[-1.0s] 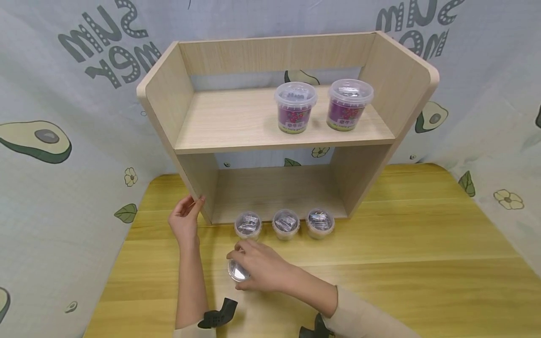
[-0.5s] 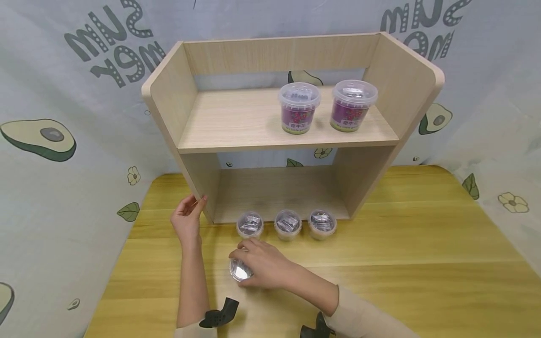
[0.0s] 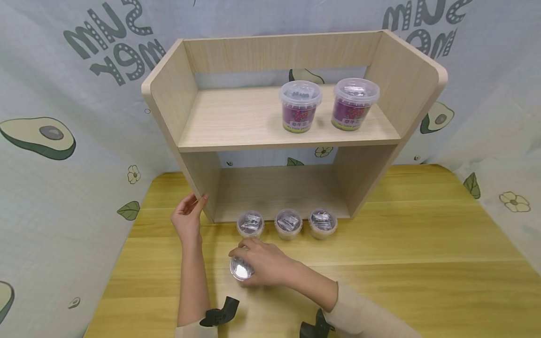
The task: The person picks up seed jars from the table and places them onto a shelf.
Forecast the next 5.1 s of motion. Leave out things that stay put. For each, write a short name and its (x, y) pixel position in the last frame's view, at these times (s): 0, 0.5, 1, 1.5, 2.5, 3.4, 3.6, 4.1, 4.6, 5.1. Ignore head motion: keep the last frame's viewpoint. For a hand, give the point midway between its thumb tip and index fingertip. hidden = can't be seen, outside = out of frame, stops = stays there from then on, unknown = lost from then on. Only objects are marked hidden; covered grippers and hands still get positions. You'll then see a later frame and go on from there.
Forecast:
clear seed jar with purple label: (243, 269) (242, 270) (242, 270) (241, 269) (245, 265) (249, 262) (249, 259) (249, 238) (252, 234) (253, 231)
right hand: (244, 273) (244, 274) (243, 273) (243, 273) (246, 269) (249, 266) (250, 262) (248, 242) (252, 238) (253, 236)

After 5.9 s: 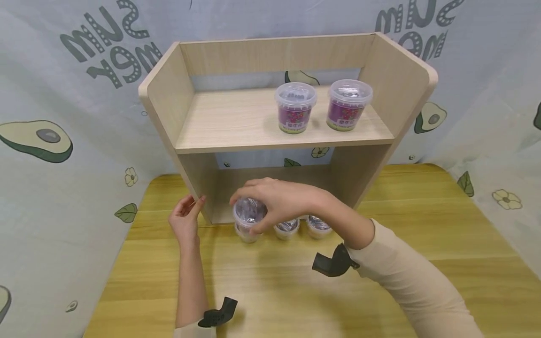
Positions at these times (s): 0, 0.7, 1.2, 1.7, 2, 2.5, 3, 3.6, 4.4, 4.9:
clear seed jar with purple label: (250, 216) (250, 206) (250, 199) (248, 194) (249, 189) (248, 182) (240, 167) (229, 155) (222, 124) (216, 107)
right hand: (250, 220) (250, 210) (251, 204) (248, 197) (248, 194) (247, 186) (239, 164) (226, 151) (217, 118) (212, 102)

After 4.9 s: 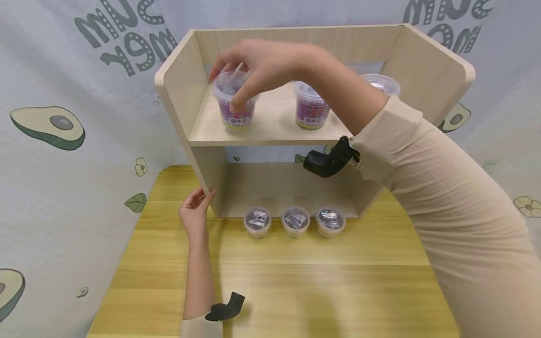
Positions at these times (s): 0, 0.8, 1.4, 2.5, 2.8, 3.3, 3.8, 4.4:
right hand: (230, 94) (223, 96) (227, 82) (257, 75) (265, 89) (289, 111) (300, 134) (309, 152)

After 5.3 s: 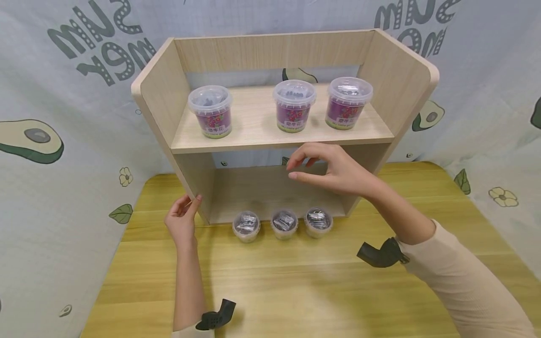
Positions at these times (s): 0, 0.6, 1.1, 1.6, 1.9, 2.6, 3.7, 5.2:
right hand: (301, 174) (310, 180) (312, 187) (314, 195) (317, 203) (318, 209) (316, 217) (319, 222)

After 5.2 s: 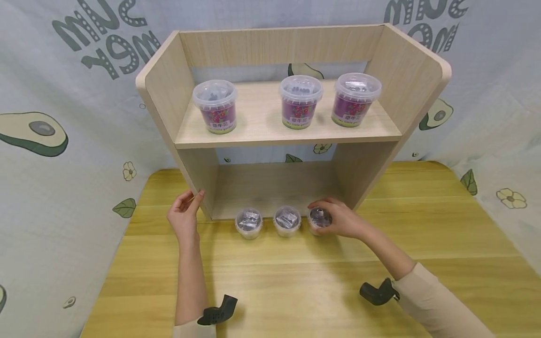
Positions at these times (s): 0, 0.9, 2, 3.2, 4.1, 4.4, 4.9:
small clear seed jar with silver packet: (320, 220) (322, 217) (324, 205) (328, 188) (326, 190) stops
right hand: (323, 221) (325, 218) (328, 203) (332, 187) (331, 190) stops

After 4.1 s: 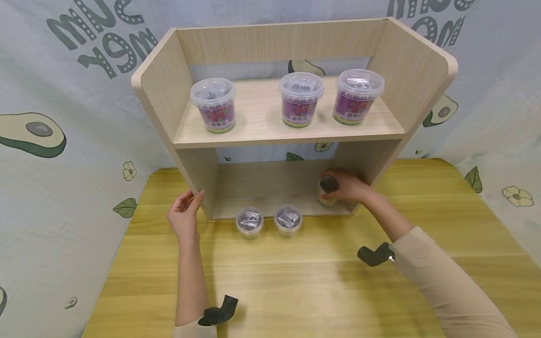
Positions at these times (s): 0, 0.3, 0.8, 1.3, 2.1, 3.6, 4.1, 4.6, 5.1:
right hand: (333, 188) (333, 190) (332, 190) (333, 190) (326, 180) (300, 195) (291, 208) (288, 215) (289, 221)

